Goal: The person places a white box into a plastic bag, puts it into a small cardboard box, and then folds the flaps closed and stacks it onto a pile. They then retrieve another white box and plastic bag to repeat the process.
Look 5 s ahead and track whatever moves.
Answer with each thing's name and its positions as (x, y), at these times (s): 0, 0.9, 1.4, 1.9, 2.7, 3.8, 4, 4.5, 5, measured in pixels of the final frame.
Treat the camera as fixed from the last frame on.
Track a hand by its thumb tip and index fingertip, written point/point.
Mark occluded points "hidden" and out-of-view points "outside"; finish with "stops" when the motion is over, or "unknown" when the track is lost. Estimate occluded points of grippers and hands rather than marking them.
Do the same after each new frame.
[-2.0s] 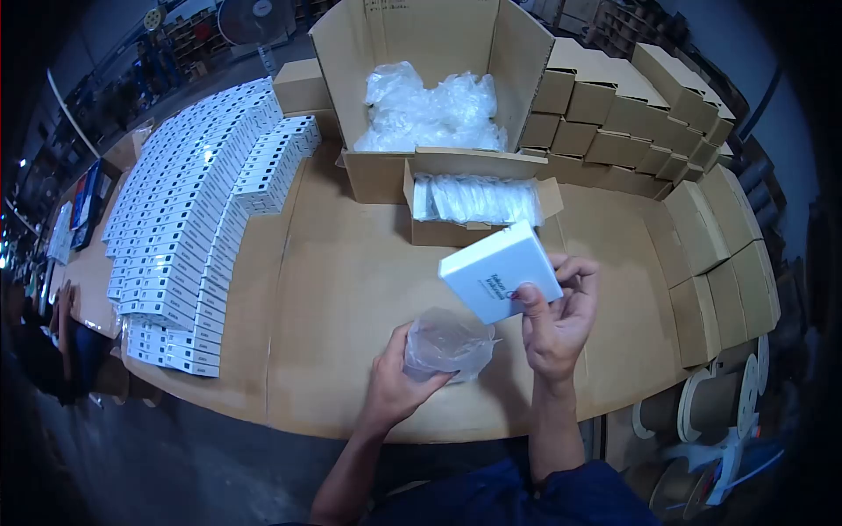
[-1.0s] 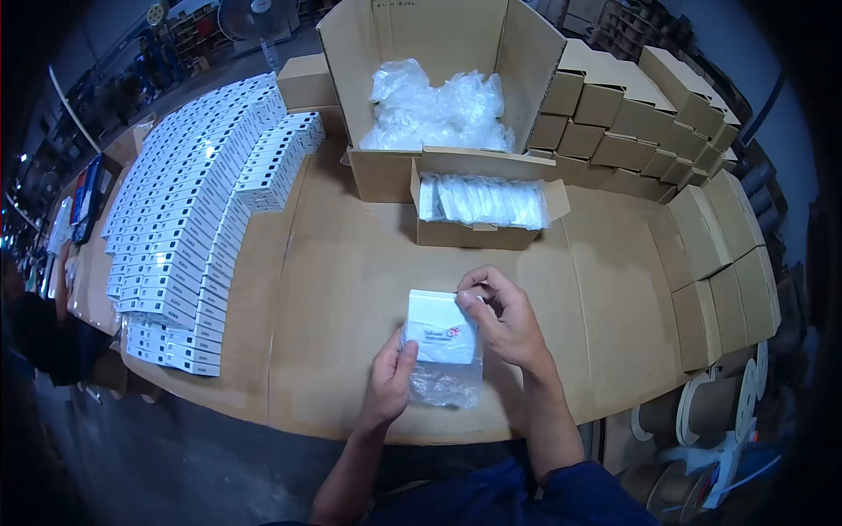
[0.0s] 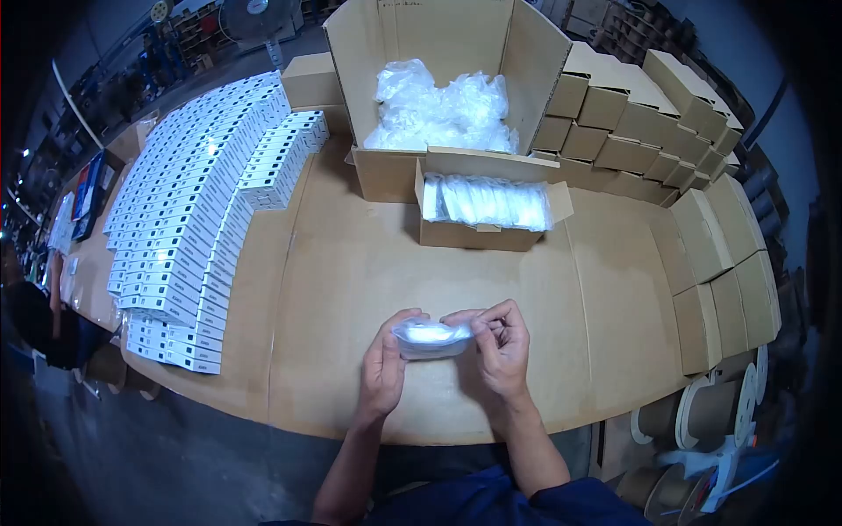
small white product box: (432, 338) (430, 345) (436, 340) (448, 251) (443, 183) (445, 201) (441, 212) (429, 273) (426, 274)
clear plastic bag: (434, 339) (429, 340) (434, 345) (445, 252) (441, 184) (445, 201) (441, 212) (429, 273) (426, 274)
small brown cardboard box: (485, 208) (485, 208) (485, 208) (485, 208) (485, 208) (486, 209) (483, 219) (476, 271) (475, 274)
left hand: (393, 333)/(413, 312) (388, 325)/(392, 336) (422, 355)/(424, 332) (407, 292)/(384, 236) (395, 228)/(404, 194) (430, 196)/(414, 203) (413, 213)/(402, 214) (406, 209)/(398, 212) (427, 317)/(396, 220)
right hand: (474, 319)/(480, 321) (445, 357)/(443, 334) (451, 352)/(448, 325) (477, 276)/(486, 261) (438, 203)/(447, 180) (551, 211)/(546, 218) (555, 212)/(550, 221) (562, 273)/(546, 285) (509, 321)/(525, 266)

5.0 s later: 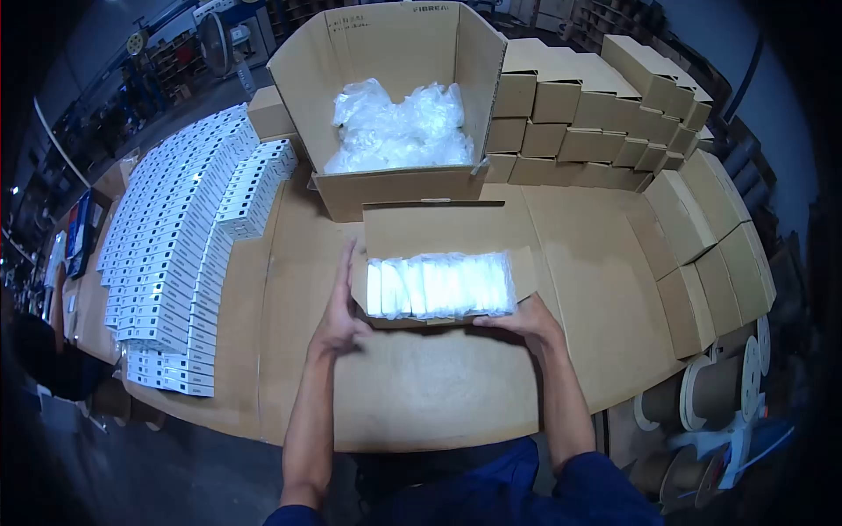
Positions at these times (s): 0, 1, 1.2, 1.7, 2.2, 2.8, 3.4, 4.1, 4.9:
left hand: (386, 328)/(355, 239) (435, 330)/(392, 231) (436, 324)/(389, 234) (431, 296)/(356, 231) (401, 309)/(387, 290) (409, 331)/(412, 299) (405, 327)/(420, 302) (422, 329)/(417, 323) (429, 326)/(415, 320)
right hand: (475, 326)/(490, 270) (454, 310)/(489, 264) (454, 319)/(489, 267) (442, 298)/(497, 260) (472, 334)/(488, 317) (457, 333)/(458, 322) (496, 329)/(484, 308) (454, 326)/(457, 322) (451, 327)/(454, 320)

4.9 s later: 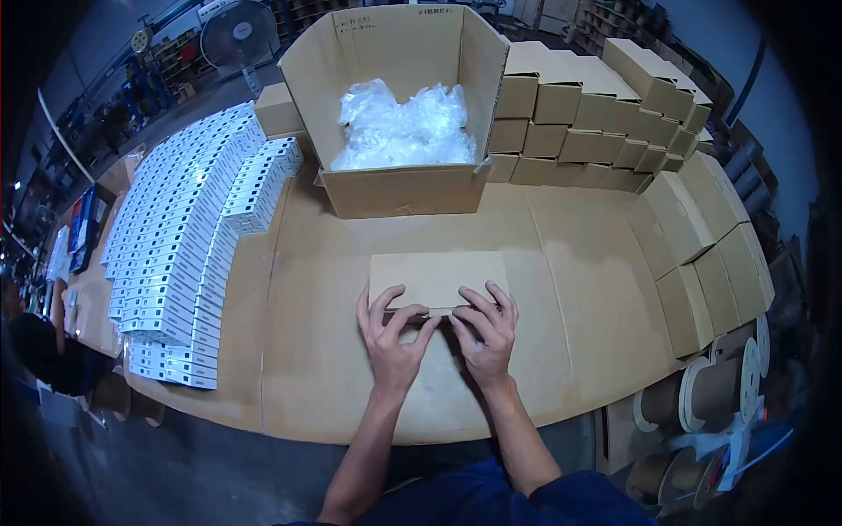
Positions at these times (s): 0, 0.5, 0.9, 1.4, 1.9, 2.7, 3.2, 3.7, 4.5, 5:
small brown cardboard box: (437, 284) (437, 284) (437, 281) (438, 281) (669, 308) (707, 299) stops
small brown cardboard box: (639, 74) (639, 74) (639, 74) (639, 74) (639, 74) (639, 74) (639, 74) (640, 75) (649, 45) (638, 71)
left hand: (431, 320)/(418, 313) (428, 314)/(418, 304) (435, 312)/(405, 301) (413, 317)/(382, 264) (644, 291)/(666, 257) (695, 265)/(713, 246) (691, 257)/(702, 233) (635, 42)/(625, 51) (661, 41)/(641, 26) (644, 78)/(633, 66)
right hand: (453, 320)/(456, 314) (453, 311)/(479, 295) (455, 308)/(486, 292) (460, 323)/(526, 243) (674, 356)/(716, 335) (715, 331)/(740, 331) (726, 336)/(742, 338) (699, 82)/(689, 77) (702, 50)/(682, 39) (685, 121)/(690, 90)

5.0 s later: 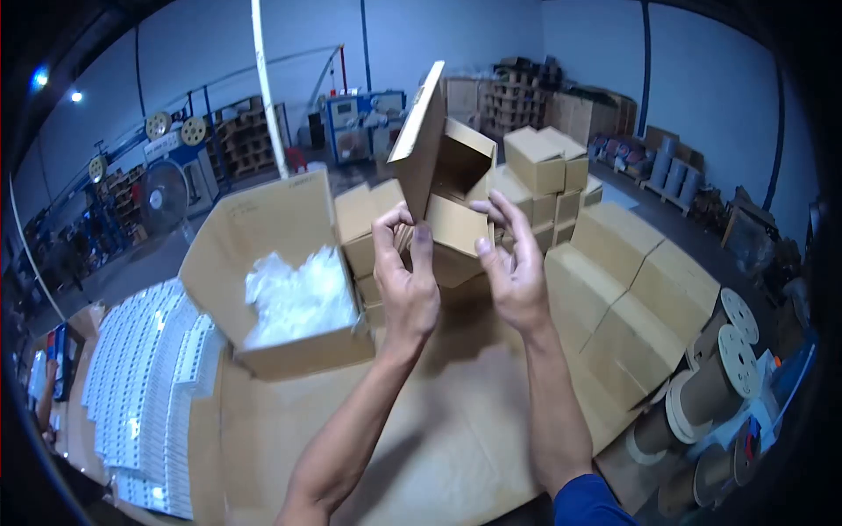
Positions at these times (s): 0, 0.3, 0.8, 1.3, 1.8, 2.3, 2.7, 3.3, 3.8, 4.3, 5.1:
small brown cardboard box: (447, 197) (359, 396) (348, 417) (335, 372) (339, 368) (342, 368) (331, 371) (317, 362) stops
small white product box: hidden hidden hidden hidden hidden hidden hidden hidden (181, 383) (186, 394) (294, 253)
left hand: (418, 227)/(412, 215) (302, 430)/(311, 429) (297, 416)/(293, 412) (306, 382)/(289, 367) (288, 374)/(286, 364) (290, 377)/(284, 364) (294, 387)/(287, 381) (301, 396)/(278, 381) (195, 395)/(180, 377) (190, 406)/(184, 392) (257, 288)/(260, 278)
right hand: (481, 240)/(491, 195) (379, 476)/(388, 441) (378, 418)/(383, 392) (362, 368)/(371, 344) (406, 349)/(404, 352) (409, 351)/(412, 346) (396, 358)/(377, 335) (405, 353)/(409, 330) (218, 392)/(201, 366) (208, 386)/(191, 359) (294, 267)/(288, 261)

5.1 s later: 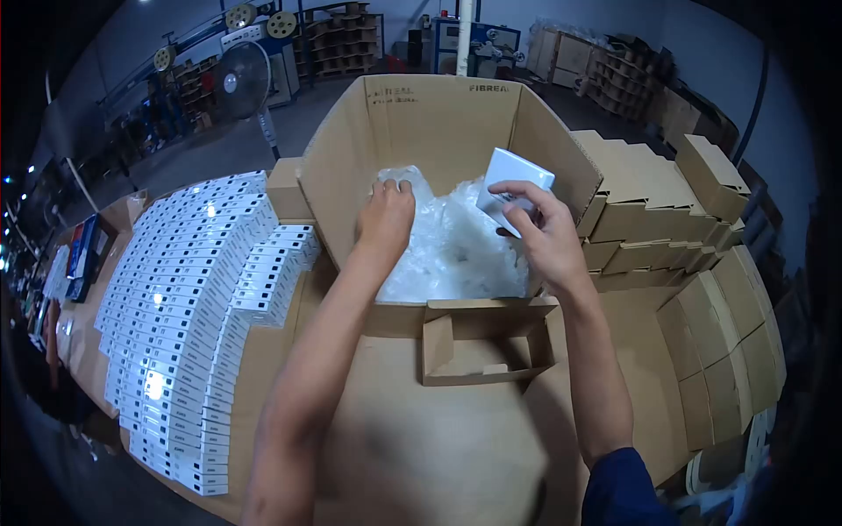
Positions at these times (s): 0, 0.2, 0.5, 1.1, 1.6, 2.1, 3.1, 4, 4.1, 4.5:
small white product box: (514, 189) (508, 180) (506, 182) (550, 375) (547, 480) (552, 472) (530, 471) (561, 461) (575, 459) (522, 496)
clear plastic bag: (403, 187) (410, 193) (426, 176) (483, 438) (493, 495) (497, 506) (489, 491) (479, 492) (486, 496) (481, 504)
left hand: (394, 211)/(402, 198) (389, 197)/(392, 190) (411, 173)/(404, 170) (481, 421)/(475, 392) (432, 514)/(433, 509) (477, 510)/(476, 506) (487, 489)/(472, 490) (484, 505)/(471, 486) (488, 511)/(477, 493) (485, 513)/(477, 493)
right hand: (506, 209)/(493, 196) (494, 200)/(485, 184) (478, 205)/(483, 186) (523, 418)/(531, 407) (552, 483)/(535, 494) (526, 498)/(527, 481) (510, 495)/(515, 489) (556, 477)/(566, 451) (577, 474)/(605, 439) (533, 495)/(560, 472)

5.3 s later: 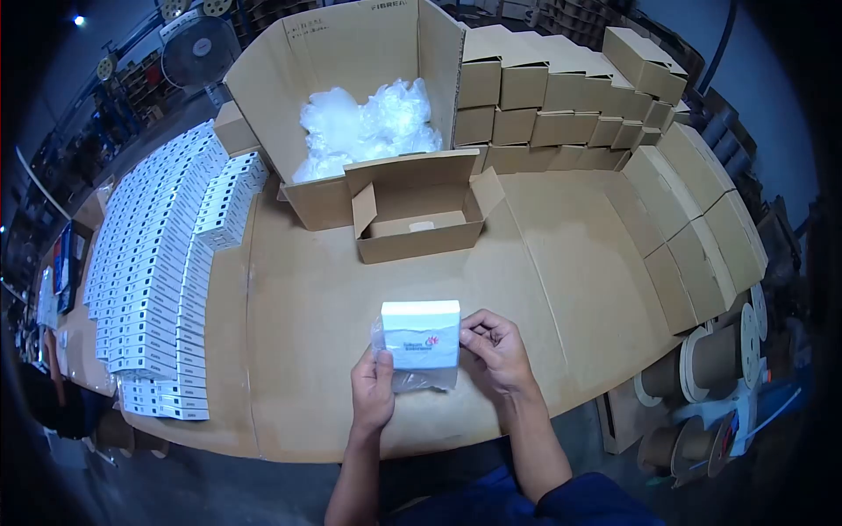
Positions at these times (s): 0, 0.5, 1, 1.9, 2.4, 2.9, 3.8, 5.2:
small white product box: (421, 335) (422, 351) (418, 348) (420, 358) (419, 351) (444, 228) (463, 202) (406, 200)
clear plastic bag: (418, 359) (418, 348) (414, 348) (415, 357) (414, 354) (439, 227) (462, 204) (404, 202)
left hand: (384, 350)/(399, 335) (378, 351)/(397, 330) (404, 350)/(405, 326) (374, 341)/(386, 340) (407, 364)/(409, 346) (375, 304)/(353, 254) (381, 295)/(366, 238) (210, 256)/(208, 239)
right hand: (459, 337)/(455, 329) (465, 335)/(461, 329) (431, 358)/(428, 336) (435, 368)/(430, 344) (438, 357)/(434, 323) (470, 252)/(476, 243) (470, 210)/(475, 212) (236, 235)/(219, 203)

